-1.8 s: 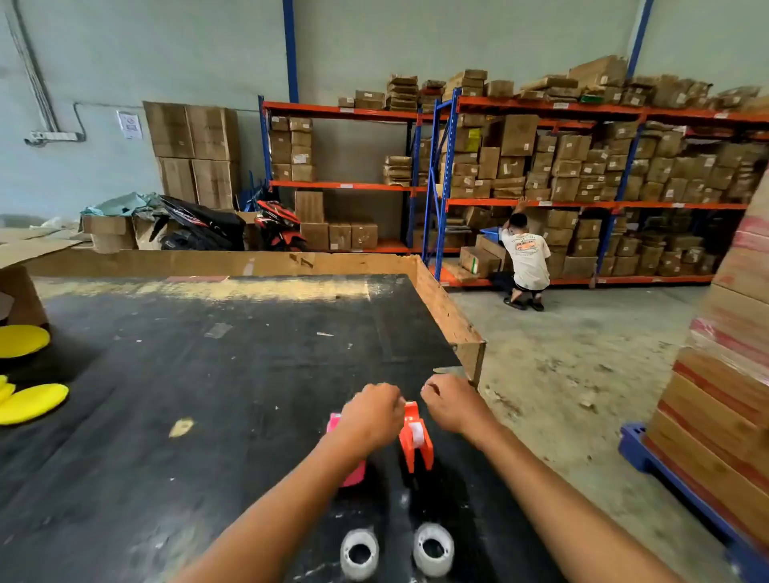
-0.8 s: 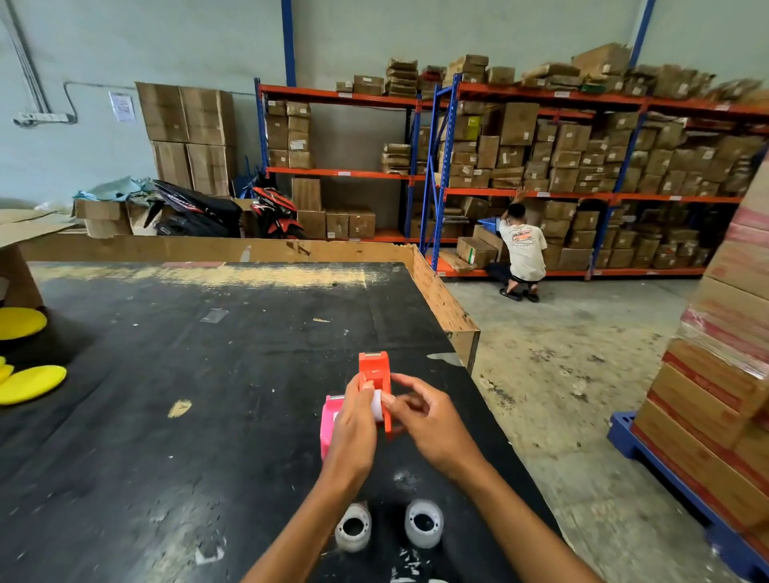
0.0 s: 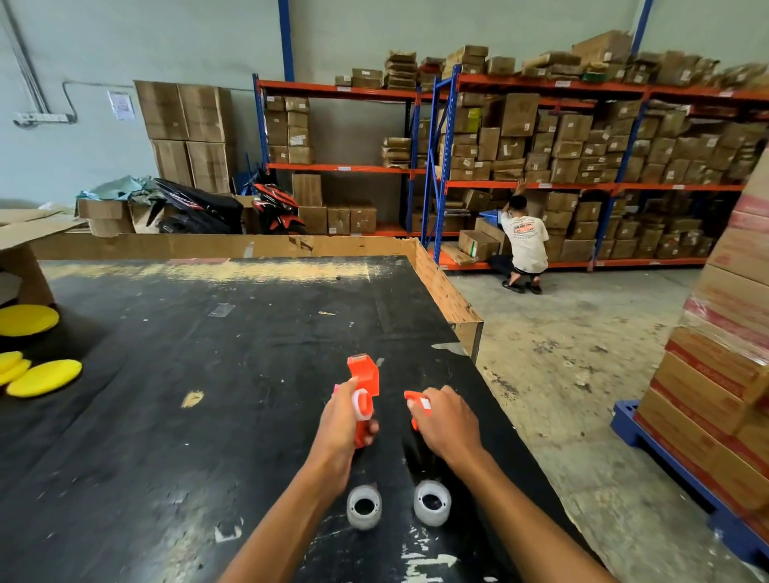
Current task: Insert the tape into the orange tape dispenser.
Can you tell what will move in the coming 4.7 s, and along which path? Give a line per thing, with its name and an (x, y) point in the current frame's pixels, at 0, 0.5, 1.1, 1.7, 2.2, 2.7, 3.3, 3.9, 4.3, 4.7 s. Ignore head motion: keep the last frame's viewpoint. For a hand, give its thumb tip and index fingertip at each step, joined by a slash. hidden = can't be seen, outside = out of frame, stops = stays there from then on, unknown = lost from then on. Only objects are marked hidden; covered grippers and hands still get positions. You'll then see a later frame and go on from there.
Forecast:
orange tape dispenser body: (363, 387) (392, 390) (384, 415) (370, 413) (369, 408) (350, 400) (355, 408) (361, 406) stops
orange dispenser side cover: (416, 404) (421, 412) (429, 427) (429, 427) (429, 427) (428, 417) (385, 398) (384, 407) stops
clear tape roll: (431, 502) (431, 502) (431, 502) (397, 420) (376, 422) (358, 415) (364, 423) stops
white empty tape core: (362, 404) (401, 409) (481, 505) (480, 499) stops
left hand: (361, 380)/(371, 394) (395, 388)/(420, 405) (383, 401)/(398, 411) (376, 403)/(383, 404) (370, 398)/(394, 409) (351, 401)/(363, 401) (354, 404)/(365, 405) (360, 404)/(378, 406) stops
right hand: (411, 397)/(419, 405) (396, 422)/(395, 394) (451, 499)/(456, 458) (398, 436)/(395, 402) (379, 443)/(378, 385) (414, 389)/(425, 398) (381, 408)/(377, 383) (380, 421)/(378, 388) (377, 425)/(379, 387) (375, 427)/(381, 389)

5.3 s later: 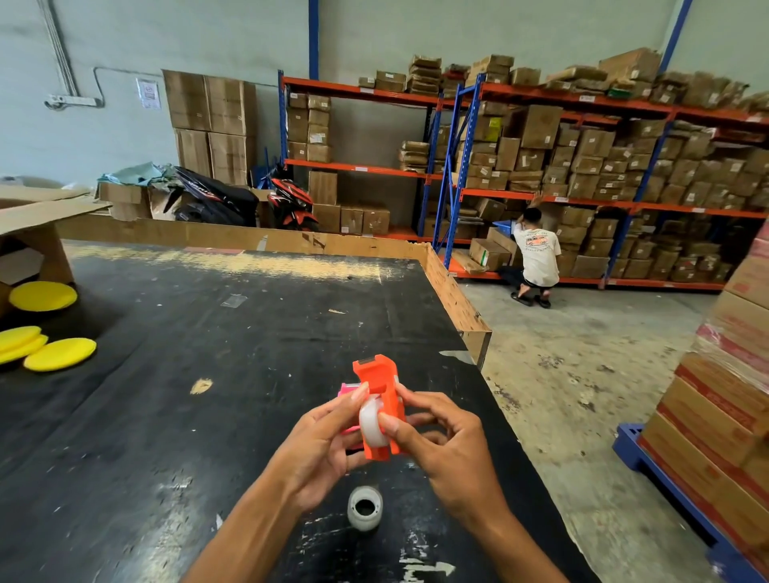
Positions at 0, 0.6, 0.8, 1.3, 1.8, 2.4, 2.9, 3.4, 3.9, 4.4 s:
orange tape dispenser body: (376, 398) (387, 382) (396, 389) (427, 397) (440, 393) (436, 393) (440, 408) (446, 414) (444, 411) (449, 407)
orange dispenser side cover: (393, 404) (405, 397) (412, 405) (433, 417) (439, 410) (434, 410) (440, 422) stops
clear tape roll: (373, 422) (392, 402) (402, 402) (426, 409) (432, 403) (425, 412) (428, 422) stops
left hand: (368, 393)/(392, 396) (374, 384)/(389, 382) (386, 396)/(392, 388) (402, 400)/(427, 414) (409, 386)/(436, 404) (415, 392)/(425, 394) (420, 397)/(422, 425) (425, 399)/(430, 426) (420, 399)/(429, 410) (424, 399)/(434, 411)
right hand: (384, 424)/(389, 389) (403, 390)/(393, 369) (389, 407)/(385, 393) (409, 418)/(408, 405) (414, 405)/(420, 410) (429, 397)/(420, 392) (438, 371)/(439, 374) (436, 379)/(433, 387) (434, 381)/(432, 382) (435, 371)/(434, 380)

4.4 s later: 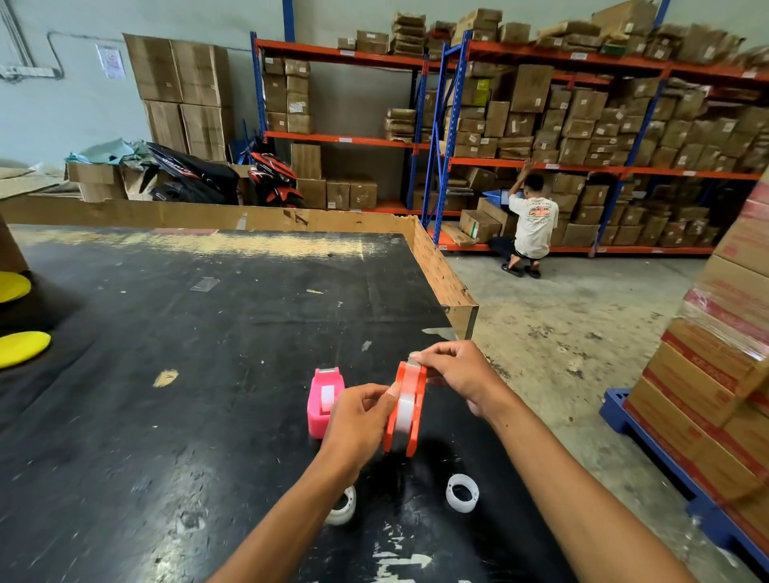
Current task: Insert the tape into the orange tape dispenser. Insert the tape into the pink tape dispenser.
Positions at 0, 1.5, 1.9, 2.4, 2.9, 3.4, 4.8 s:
orange tape dispenser body: (405, 406) (416, 385) (413, 381) (386, 398) stops
orange dispenser side cover: (417, 411) (429, 397) (421, 394) stops
clear tape roll: (405, 412) (420, 396) (412, 390) stops
left hand: (398, 384)/(409, 396) (404, 382)/(413, 399) (395, 374)/(394, 400) (320, 363)/(328, 367) (315, 391)/(314, 395) (325, 396)/(314, 388) (323, 401)/(338, 412)
right hand: (412, 353)/(410, 362) (423, 369)/(442, 393) (418, 369)/(428, 396) (367, 361)/(358, 374) (336, 395)/(334, 388) (328, 408)/(336, 392) (323, 417)/(322, 387)

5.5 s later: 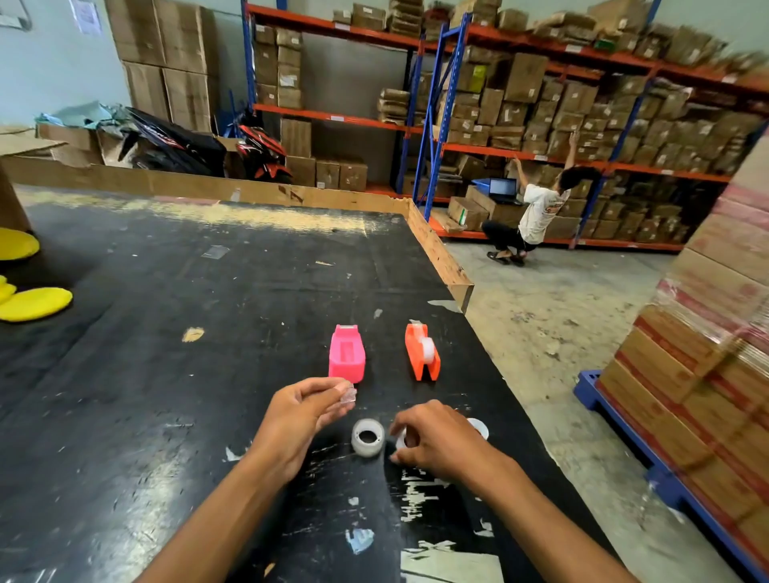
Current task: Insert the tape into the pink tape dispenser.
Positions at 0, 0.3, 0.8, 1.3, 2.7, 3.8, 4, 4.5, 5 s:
clear tape roll: (368, 438) (367, 435) (341, 390) (348, 384) (354, 347) (346, 335) (348, 343) stops
small clear plastic spindle: (347, 394) (331, 399) (324, 402) (333, 386) hidden hidden hidden hidden hidden
left hand: (346, 387)/(350, 382) (330, 394)/(333, 386) (323, 396)/(327, 390) (338, 379)/(356, 374) (341, 360)/(366, 354) (354, 365)/(341, 344) (356, 362)/(342, 342) (354, 363)/(343, 341) (353, 368)/(343, 344)
right hand: (391, 452)/(390, 432) (354, 446)/(371, 415) (340, 416)/(339, 362) (347, 407)/(350, 335) (347, 357)/(353, 357) (341, 349)/(340, 327) (343, 352)/(343, 333) (345, 346)/(350, 335) (351, 330)/(359, 351)

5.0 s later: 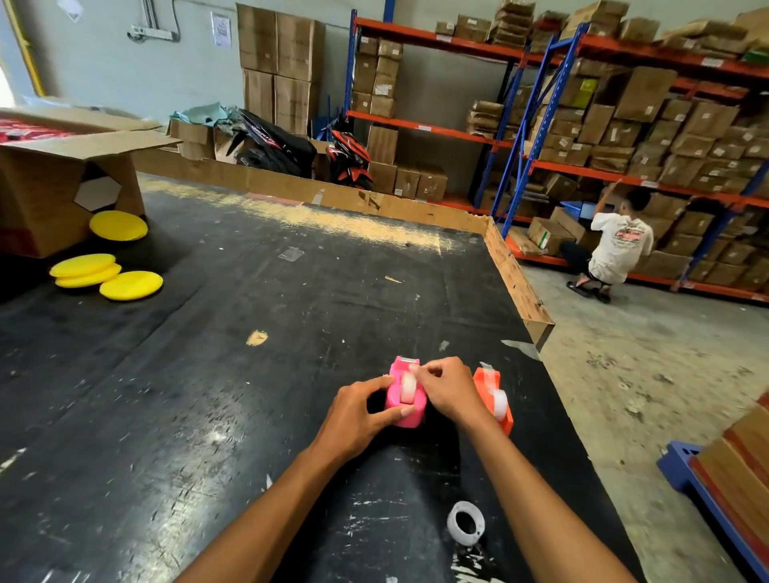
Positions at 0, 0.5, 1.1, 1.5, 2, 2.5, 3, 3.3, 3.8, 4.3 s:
pink tape dispenser: (406, 394) (406, 395) (406, 394) (406, 393) (405, 393) (407, 395) (429, 401) stops
clear tape roll: (408, 387) (409, 387) (410, 383) (409, 383) (426, 391) stops
white empty tape core: (546, 528) (546, 528) (546, 528) (546, 528) (546, 528) (546, 528) (546, 528) (546, 528) (536, 525) (357, 419)
white empty tape core: (465, 523) (465, 523) (465, 523) (465, 523) (465, 523) (465, 523) (465, 523) (465, 523) (457, 509) (312, 405)
left hand: (410, 412)/(403, 381) (413, 412)/(405, 371) (411, 411)/(400, 379) (411, 409)/(394, 376) (411, 409)/(393, 377) (416, 412)/(398, 378) (440, 420)/(422, 376) (465, 451)/(458, 443) (477, 535)/(477, 499) (321, 411)/(324, 393)
right hand: (413, 366)/(419, 393) (404, 374)/(408, 372) (404, 355)/(405, 351) (401, 357)/(404, 351) (404, 341)/(405, 354) (419, 359)/(417, 372) (448, 377)/(446, 378) (509, 424)/(504, 426) (521, 537)/(534, 518) (353, 427)/(374, 427)

